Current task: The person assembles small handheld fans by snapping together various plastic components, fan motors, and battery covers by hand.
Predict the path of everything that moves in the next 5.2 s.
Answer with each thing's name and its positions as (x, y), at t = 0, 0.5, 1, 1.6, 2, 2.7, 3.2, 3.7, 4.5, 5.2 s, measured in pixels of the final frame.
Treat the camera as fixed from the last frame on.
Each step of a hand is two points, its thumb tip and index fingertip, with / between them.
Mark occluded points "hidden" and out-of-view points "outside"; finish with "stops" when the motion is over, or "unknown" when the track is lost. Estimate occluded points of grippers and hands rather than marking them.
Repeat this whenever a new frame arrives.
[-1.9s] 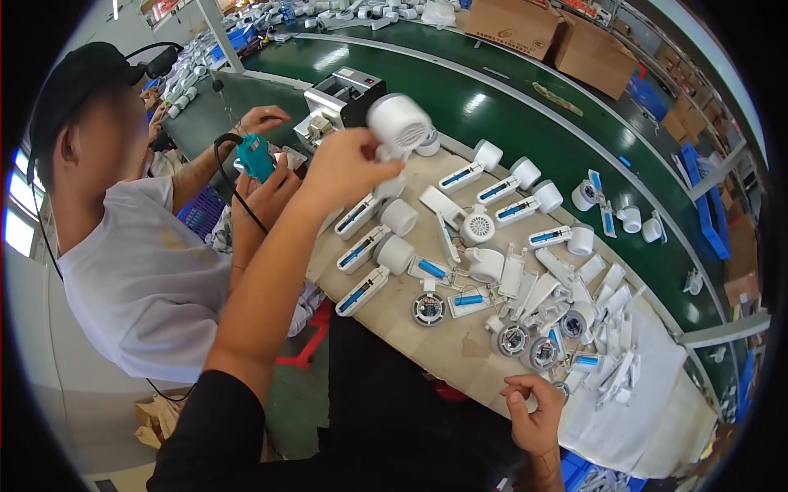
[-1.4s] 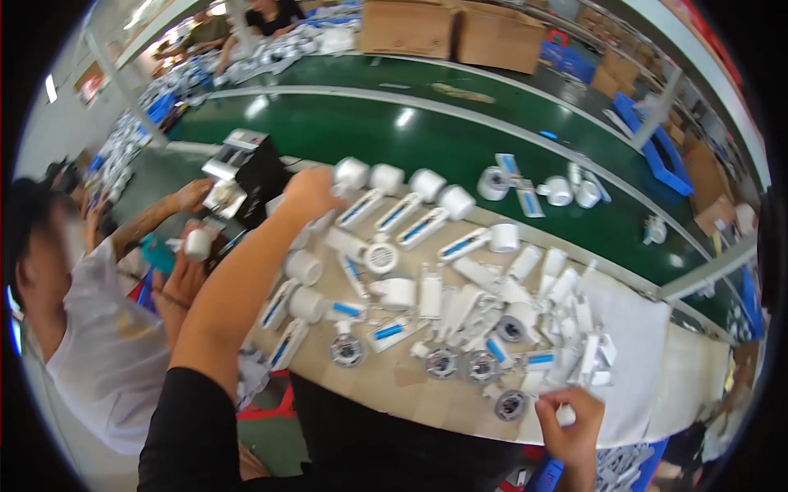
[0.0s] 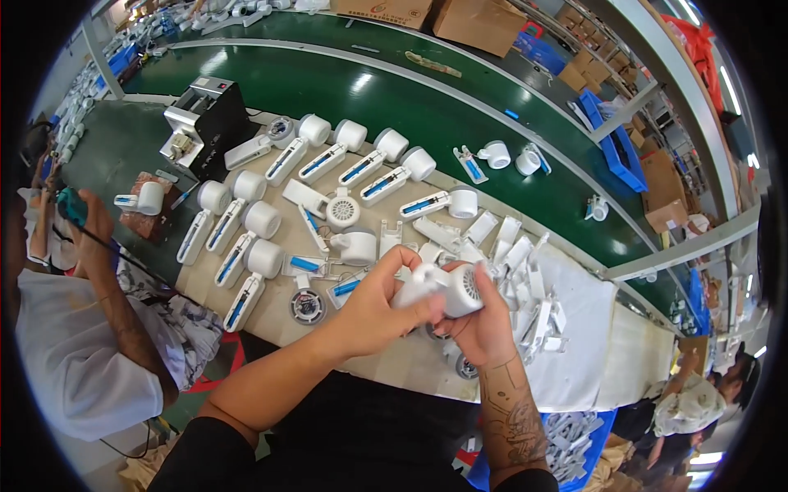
white handheld fan: (441, 290) (459, 282) (463, 309) (331, 287) (326, 274) (372, 271) (371, 271) (235, 111) (194, 254) (200, 270)
white plastic battery cover: hidden hidden hidden hidden (523, 250) (399, 313) (389, 315) hidden hidden hidden
left hand: (437, 303)/(427, 275) (435, 301)/(454, 305) (454, 343)/(464, 334) (344, 317)/(353, 290) (334, 280)/(350, 266) (372, 274)/(395, 295) (389, 302)/(391, 287) (238, 132)/(225, 119) (203, 272)/(187, 260) (205, 280)/(190, 271)
right hand: (488, 262)/(450, 265) (481, 289)/(502, 217) (487, 314)/(475, 247) (528, 235)/(529, 221) (507, 256)/(533, 242) (428, 338)/(401, 333) (388, 330)/(386, 342) (431, 377)/(431, 366) (467, 355)/(470, 346) (478, 210)/(479, 206)

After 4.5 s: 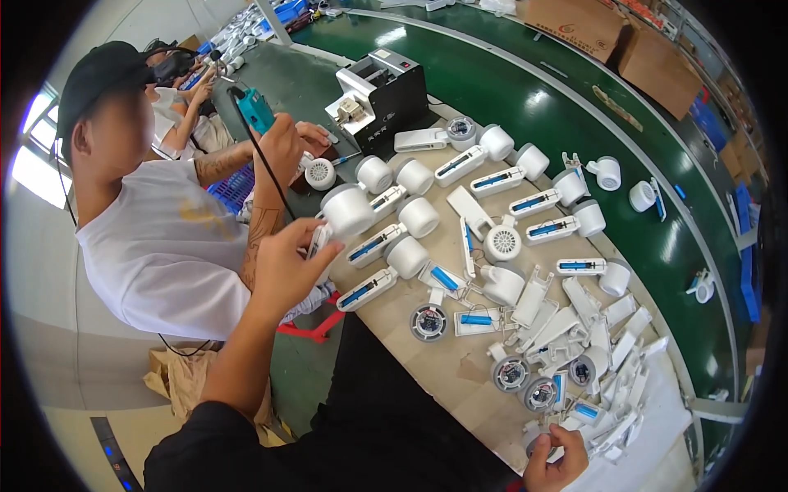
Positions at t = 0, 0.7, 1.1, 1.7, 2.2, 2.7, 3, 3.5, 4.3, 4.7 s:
white handheld fan: (335, 225) (334, 238) (346, 238) stops
white handheld fan: (593, 171) (593, 171) (584, 155) (633, 152) (605, 376) (576, 429) (564, 449) (557, 433) (481, 300) (507, 314)
white plastic battery cover: hidden hidden hidden hidden hidden hidden hidden hidden (645, 334) (530, 350)
left hand: (338, 245)/(324, 226) (335, 249)/(322, 234) (310, 280)/(308, 266) (444, 229)/(472, 239) (553, 323)/(579, 345) (546, 381)/(562, 364) (551, 389)/(558, 380) (537, 426)/(539, 417) (477, 302)/(495, 302) (489, 300)/(523, 302)
right hand: (545, 433)/(553, 427) (628, 297)/(631, 293) (592, 174)/(605, 142) (663, 184)/(674, 142) (652, 373)/(649, 281) (615, 384)/(645, 297) (610, 400)/(639, 312) (557, 399)/(558, 346) (639, 338)/(653, 331) (536, 374)/(558, 358)

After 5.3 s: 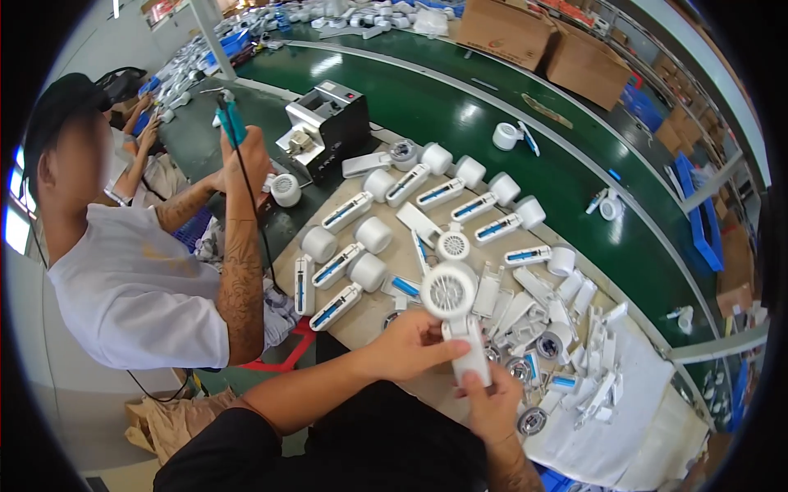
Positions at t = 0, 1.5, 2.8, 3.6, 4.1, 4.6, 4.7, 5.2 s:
white handheld fan: (454, 315) (287, 192) stops
white handheld fan: (512, 137) (523, 127) (563, 313) (556, 337) (425, 314) (478, 298) (489, 300) (492, 307)
white plastic battery cover: hidden hidden hidden hidden hidden (592, 286) (555, 334) (492, 349)
left hand: (463, 345)/(475, 327) (349, 332)/(358, 320) (491, 317)/(505, 316) (522, 358)/(525, 356) (426, 342)/(428, 305) (457, 299)/(478, 315) (464, 294)/(486, 317) (488, 330)/(496, 328)
right hand: (465, 373)/(461, 371) (525, 150)/(535, 126) (561, 332)/(575, 265) (544, 326)/(529, 306) (592, 303)/(598, 296) (608, 303)/(610, 289) (572, 345)/(568, 333) (519, 388)/(520, 365)

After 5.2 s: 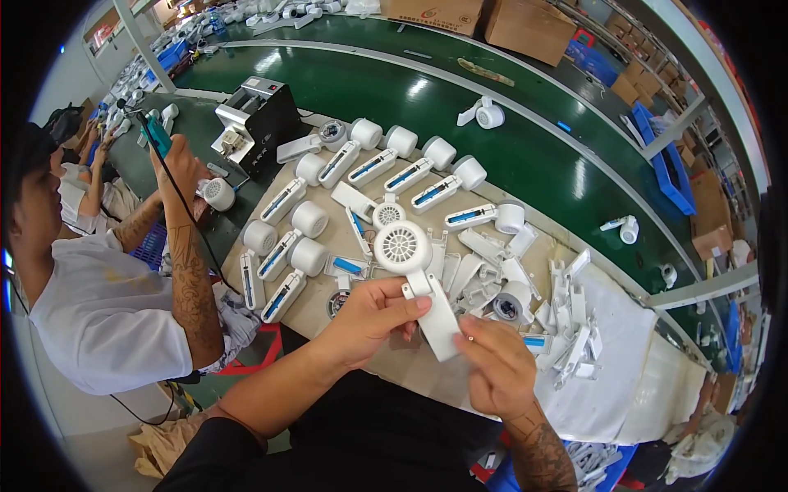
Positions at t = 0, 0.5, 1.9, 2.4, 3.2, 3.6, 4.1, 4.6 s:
white handheld fan: (415, 276) (296, 179) (216, 193) stops
white handheld fan: (484, 113) (484, 113) (517, 152) (518, 261) (504, 313) (454, 283) (371, 263) (388, 240)
white plastic battery cover: (435, 320) (320, 216) hidden hidden hidden hidden hidden hidden
left hand: (425, 300)/(437, 297) (315, 216)/(305, 214) (350, 205)/(371, 216) (476, 275)/(496, 283) (494, 349)/(500, 338) (457, 308)/(472, 304) (374, 280)/(388, 283) (392, 263)/(415, 258)
right hand: (474, 357)/(467, 334) (435, 372)/(431, 362) (543, 142)/(529, 114) (553, 261)/(555, 209) (525, 316)/(511, 255) (536, 241)/(527, 215) (535, 251)/(529, 241) (560, 271)/(560, 269)

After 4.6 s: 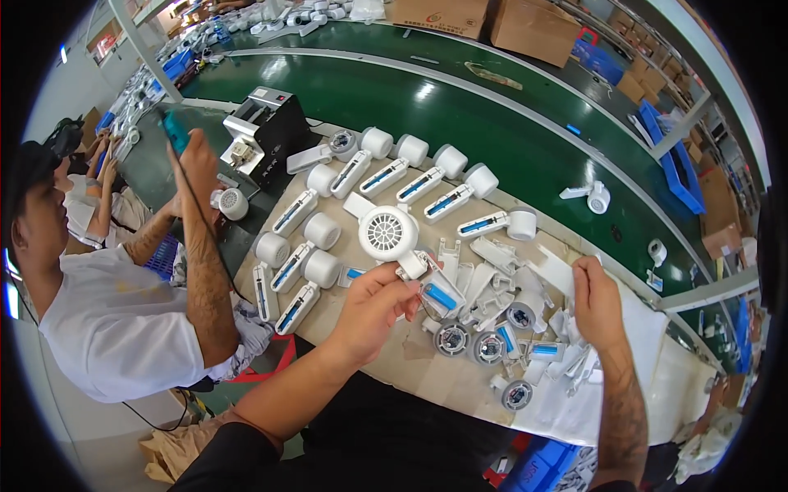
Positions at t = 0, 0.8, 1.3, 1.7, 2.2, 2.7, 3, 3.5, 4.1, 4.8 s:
white handheld fan: (404, 252) (433, 274) (426, 275) (265, 187) (266, 186) (271, 205) stops
white handheld fan: (590, 196) (590, 196) (590, 196) (590, 196) (590, 196) (555, 147) (567, 183) (574, 308) (573, 350) (531, 347)
white plastic battery cover: (554, 271) (464, 309) (459, 319) hidden hidden hidden hidden hidden hidden hidden
left hand: (408, 276)/(431, 270) (462, 321)/(463, 291) (444, 310)/(456, 287) (285, 225)/(271, 215) (262, 212)/(257, 199) (274, 209)/(277, 203) (427, 210)/(448, 219) (510, 309)/(530, 308) (516, 322)/(518, 321) (501, 354)/(507, 352)
right hand: (574, 279)/(574, 277) (481, 319)/(486, 318) (477, 343)/(482, 340) (501, 354)/(486, 349) (574, 197)/(584, 187) (567, 184)/(579, 170) (606, 237)/(578, 192) (597, 311)/(570, 244) (568, 313)/(575, 241) (516, 321)/(506, 286)

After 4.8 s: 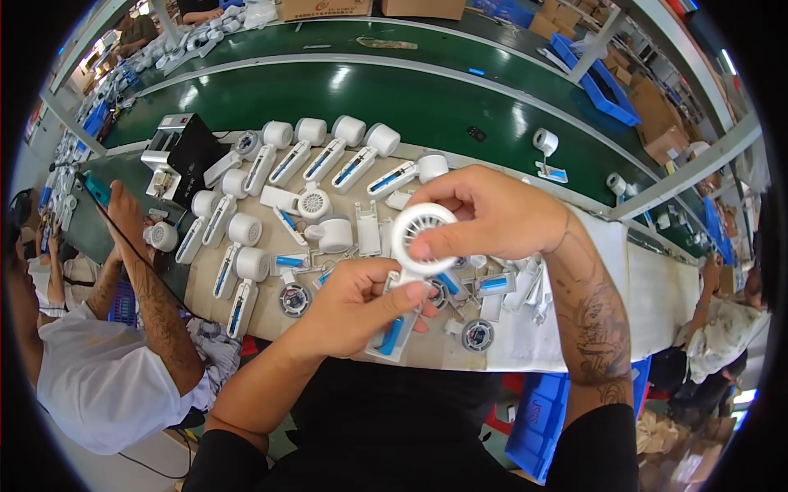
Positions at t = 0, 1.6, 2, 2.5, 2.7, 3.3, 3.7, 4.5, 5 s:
white handheld fan: (415, 264) (340, 235) (324, 254) (190, 283) (201, 272) stops
white handheld fan: (547, 151) (547, 151) (547, 151) (547, 151) (547, 151) (477, 87) (449, 180) (420, 239) (436, 274)
white plastic battery cover: hidden (383, 260) (358, 290) hidden hidden hidden hidden hidden hidden
left hand: (420, 292)/(431, 290) (372, 258)/(373, 232) (342, 284)/(347, 258) (194, 311)/(185, 299) (203, 301)/(195, 289) (330, 245)/(319, 214) (405, 196)/(423, 208) (398, 269)/(417, 265) (428, 306)/(435, 294)
right hand: (419, 253)/(408, 224) (415, 272)/(416, 253) (379, 313)/(382, 321) (532, 154)/(535, 153) (508, 141)/(527, 121) (497, 102)/(515, 89) (490, 199)/(484, 152) (443, 232)/(458, 171) (460, 264)/(440, 173)

